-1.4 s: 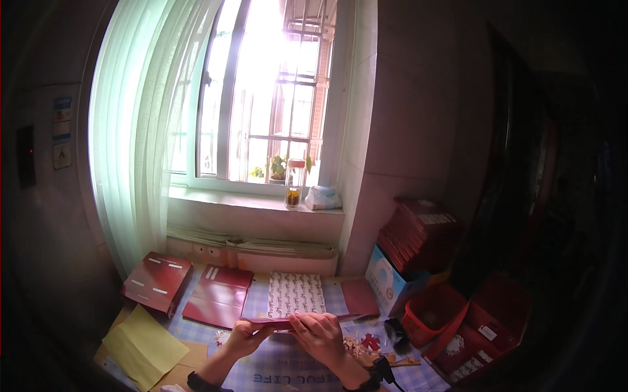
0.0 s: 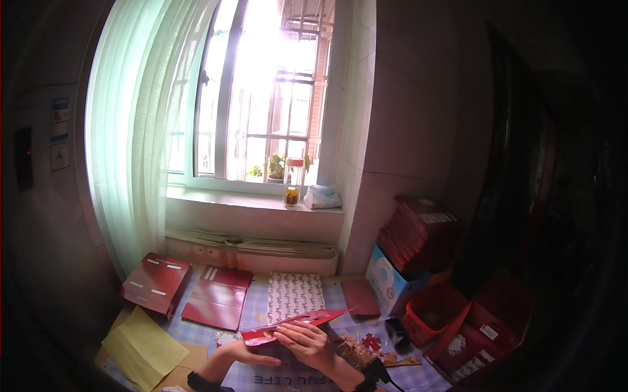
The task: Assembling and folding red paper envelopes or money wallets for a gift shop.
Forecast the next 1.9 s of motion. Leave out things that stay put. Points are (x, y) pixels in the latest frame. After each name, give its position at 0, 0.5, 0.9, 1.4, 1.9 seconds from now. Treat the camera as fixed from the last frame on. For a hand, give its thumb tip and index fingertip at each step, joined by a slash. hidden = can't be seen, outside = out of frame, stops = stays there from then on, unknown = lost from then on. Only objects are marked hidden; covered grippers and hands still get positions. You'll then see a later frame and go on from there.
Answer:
left hand: (277, 364)/(287, 339) (280, 354)/(287, 340) (275, 345)/(282, 333) (275, 336)/(277, 326) (282, 342)/(284, 334)
right hand: (286, 342)/(275, 332) (288, 340)/(278, 332) (297, 336)/(290, 324) (297, 334)/(290, 322) (300, 333)/(295, 328)

